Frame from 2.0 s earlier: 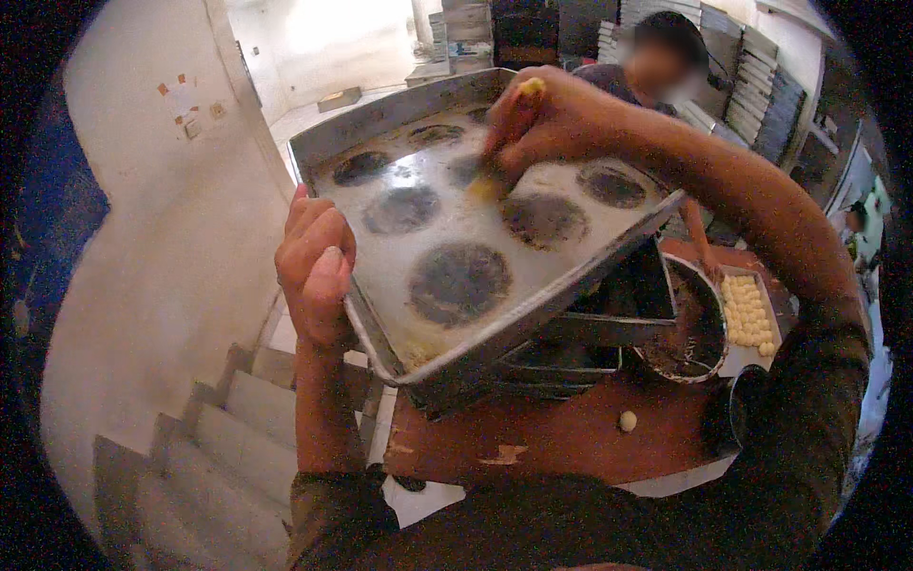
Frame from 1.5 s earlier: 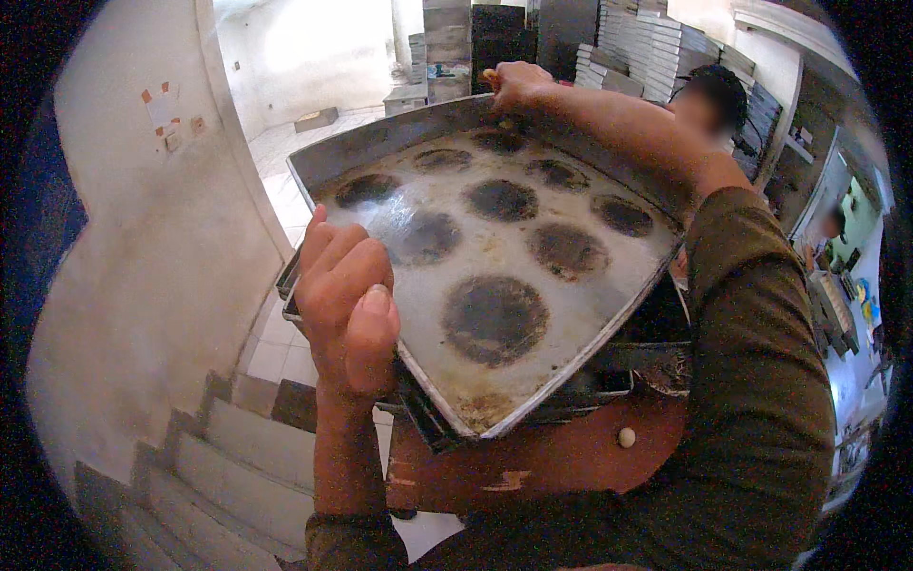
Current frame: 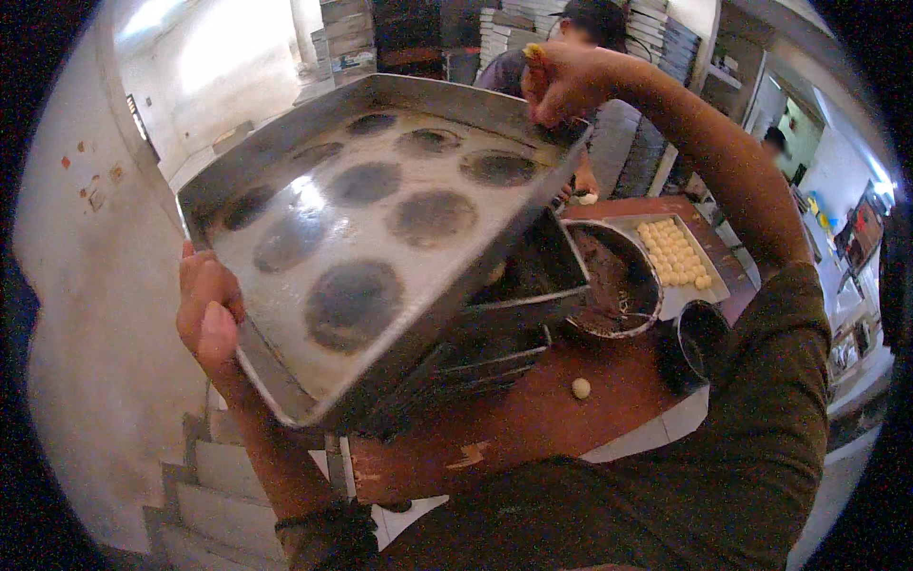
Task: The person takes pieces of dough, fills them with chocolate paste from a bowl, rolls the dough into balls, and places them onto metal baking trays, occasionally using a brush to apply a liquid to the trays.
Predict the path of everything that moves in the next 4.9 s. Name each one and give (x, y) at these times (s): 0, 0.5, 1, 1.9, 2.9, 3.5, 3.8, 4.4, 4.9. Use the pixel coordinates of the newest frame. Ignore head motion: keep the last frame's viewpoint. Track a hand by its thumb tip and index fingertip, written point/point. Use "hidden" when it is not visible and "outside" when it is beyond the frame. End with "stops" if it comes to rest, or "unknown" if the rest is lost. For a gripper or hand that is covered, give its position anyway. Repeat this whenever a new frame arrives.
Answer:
metal baking tray: (374, 221) (260, 199) stops
red-handled pastry brush: (535, 69) (697, 305) stops
dough ball: (581, 388) (581, 388) (581, 388) (490, 120) hidden hidden hidden hidden hidden
clump of dough pieces: hidden hidden hidden hidden (691, 252) (638, 253) (663, 253) (565, 404) (571, 406)
left hand: (216, 293)/(221, 311) (495, 422)/(467, 400) (504, 437)/(474, 410) (545, 440)/(515, 413) (536, 447)/(486, 425) (555, 455)/(506, 432) (556, 452)/(505, 431) (511, 460)/(498, 451) (568, 396)/(550, 368)
right hand: (525, 128)/(511, 118) (683, 287)/(692, 281) (624, 329)/(624, 326) (496, 147)/(484, 138) (709, 255)/(705, 255) (642, 269)/(635, 260) (663, 234)/(657, 232) (594, 385)/(584, 374) (635, 364)/(638, 352)

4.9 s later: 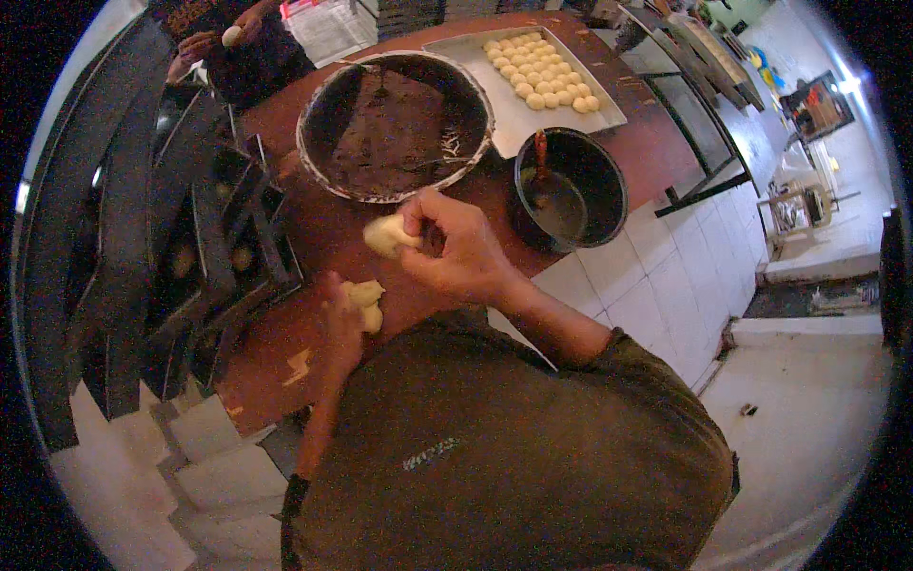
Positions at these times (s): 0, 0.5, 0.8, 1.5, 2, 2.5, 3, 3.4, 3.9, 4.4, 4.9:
dough ball: (387, 236) (308, 353) (317, 355) (299, 370) (306, 301) (272, 320) (324, 315) (336, 320) (353, 295) (330, 297) (337, 292)
metal spoon: (437, 161) (444, 162) (404, 146) (422, 175) (295, 293) (394, 161) (415, 177) stops
left hand: (358, 293)/(338, 262) (317, 352)/(289, 340) (330, 350)/(297, 342) (292, 365)/(296, 358) (271, 316)/(291, 295) (234, 338)/(259, 305) (323, 331)/(315, 304) (310, 315)/(309, 284) (343, 301)/(342, 269) (345, 303)/(333, 280) (366, 272)/(362, 271)
right hand: (392, 264)/(400, 246) (445, 158)/(446, 144) (419, 147)/(418, 136) (429, 164)/(422, 174) (343, 302)/(305, 284) (381, 168)/(385, 149) (318, 322)/(305, 310) (346, 310)/(330, 292) (351, 287)/(342, 265) (349, 308)/(334, 293) (362, 315)/(338, 288)

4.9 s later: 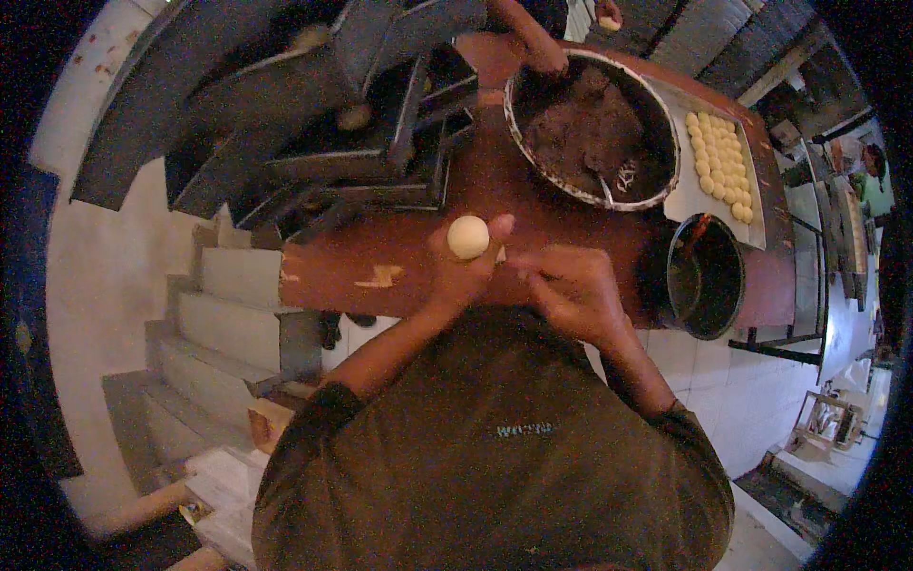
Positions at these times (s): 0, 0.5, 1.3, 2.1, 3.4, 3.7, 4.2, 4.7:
dough ball: (468, 237) (521, 256) (573, 276) outside stops
dough ball: hidden hidden (354, 255) (351, 250) (359, 274) (404, 281) (398, 235) (427, 250)
metal spoon: (602, 184) (602, 184) (602, 184) (602, 184) (583, 175) (539, 204) (555, 235) (602, 190)
left hand: (511, 236)/(504, 233) (447, 249)/(440, 238) (365, 264)/(350, 264) (353, 250)/(343, 251) (362, 277)/(358, 268) (401, 278)/(403, 265) (351, 237)/(393, 219) (417, 253)/(432, 231)
right hand: (499, 272)/(495, 236) (551, 234)/(562, 231) (563, 281)/(568, 263) outside (595, 183)/(584, 177) (562, 214)/(543, 205) (545, 247)/(540, 224) (448, 267)/(435, 247)

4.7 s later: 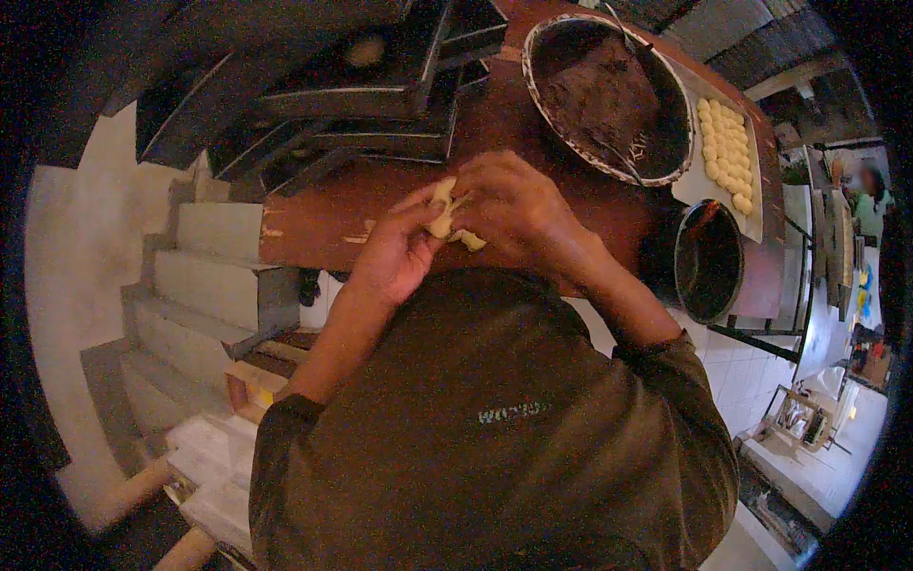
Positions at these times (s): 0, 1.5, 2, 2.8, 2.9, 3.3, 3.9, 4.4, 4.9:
clump of dough pieces: (468, 238) (468, 238) (468, 238) (468, 238) (468, 238) (468, 238) (468, 238) (475, 186) (490, 183)
dough ball: (444, 207) (483, 200) (497, 195) (556, 230) (560, 232) (571, 255) outside hidden hidden
metal spoon: (622, 160) (622, 160) (622, 160) (622, 160) (622, 160) (622, 160) (622, 160) (622, 160) (619, 126)
left hand: (429, 209)/(444, 186) (467, 198)/(467, 170) (538, 201)/(530, 174) (380, 231)/(361, 205) (358, 240)/(340, 215) (396, 206)/(380, 188) (392, 197)/(381, 181) (443, 206)/(443, 179) (465, 166)/(452, 130)
right hand: (470, 226)/(460, 204) (510, 211)/(507, 191) (517, 218)/(514, 197) (527, 228)/(534, 219) (545, 231)/(551, 220) (571, 257)/(571, 236) unknown

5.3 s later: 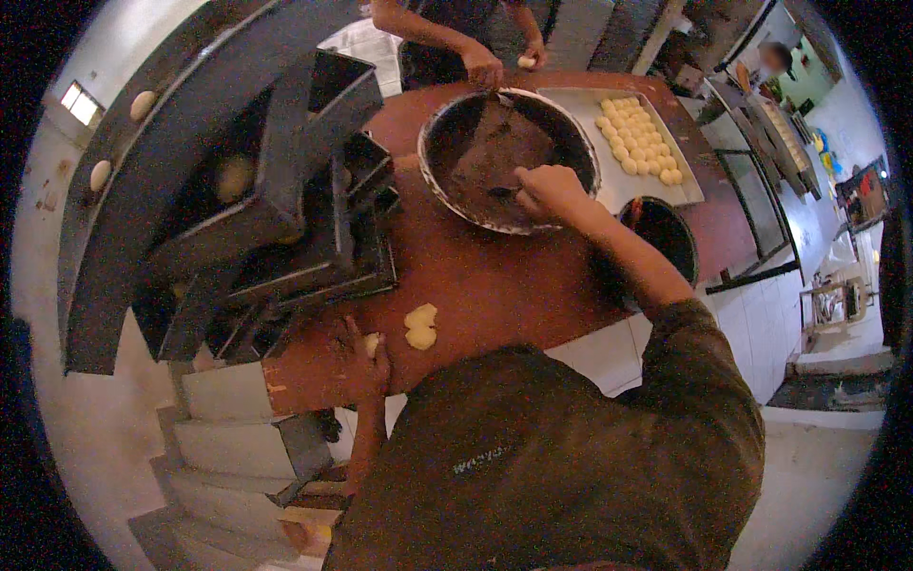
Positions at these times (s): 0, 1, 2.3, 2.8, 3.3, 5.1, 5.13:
dough ball: (372, 344) (336, 398) (393, 328) (395, 337) (416, 322) (441, 336) (453, 334)
metal spoon: (508, 191) (498, 223) (516, 261) hidden hidden hidden hidden
left hand: (385, 342)/(356, 321) (342, 395)/(337, 384) (346, 341)/(372, 315) (385, 338)/(385, 314) (413, 330)/(410, 305) (454, 337)/(434, 315) (453, 344)/(429, 313)
right hand: (523, 195)/(524, 179) (506, 203)/(497, 203) (518, 269)/(510, 258) (433, 340)/(419, 330) (438, 336)/(428, 324) (448, 346)/(437, 326) (459, 344)/(452, 326)

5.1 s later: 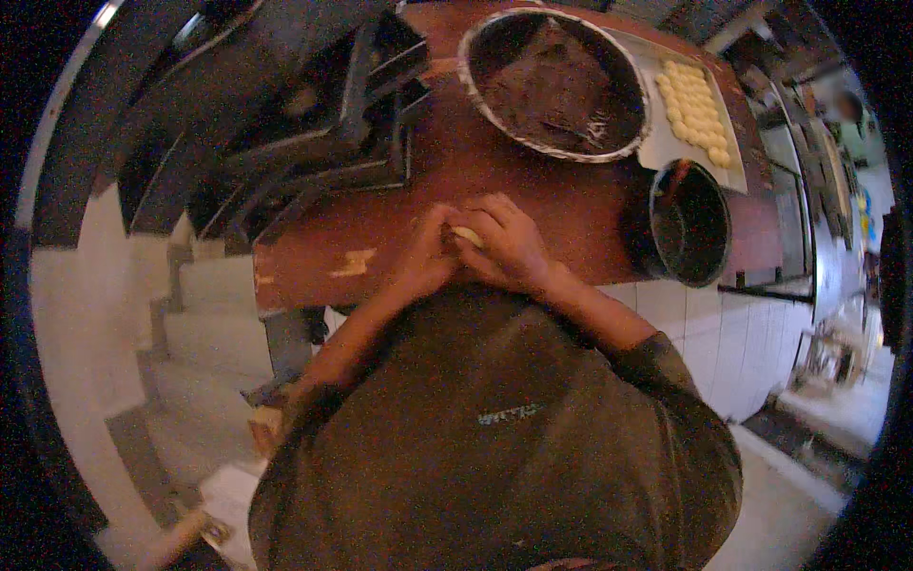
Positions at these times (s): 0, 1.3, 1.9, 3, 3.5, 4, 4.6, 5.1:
clump of dough pieces: (436, 233) (436, 233) (436, 233) (437, 233) (463, 201) stops
dough ball: (466, 236) (530, 221) hidden hidden hidden hidden hidden hidden
dough ball: hidden hidden hidden (435, 248) (398, 247) (408, 245) (399, 258) (403, 248)
metal spoon: hidden hidden hidden hidden hidden (560, 75) (569, 138) (572, 132)
left hand: (464, 248)/(445, 209) (368, 250)/(336, 227) (394, 241)/(348, 227) (444, 261)/(423, 228) (399, 260)/(388, 231) (427, 253)/(397, 220) (393, 257)/(391, 245) (403, 252)/(407, 233)
right hand: (472, 247)/(468, 224) (528, 230)/(531, 217) unknown

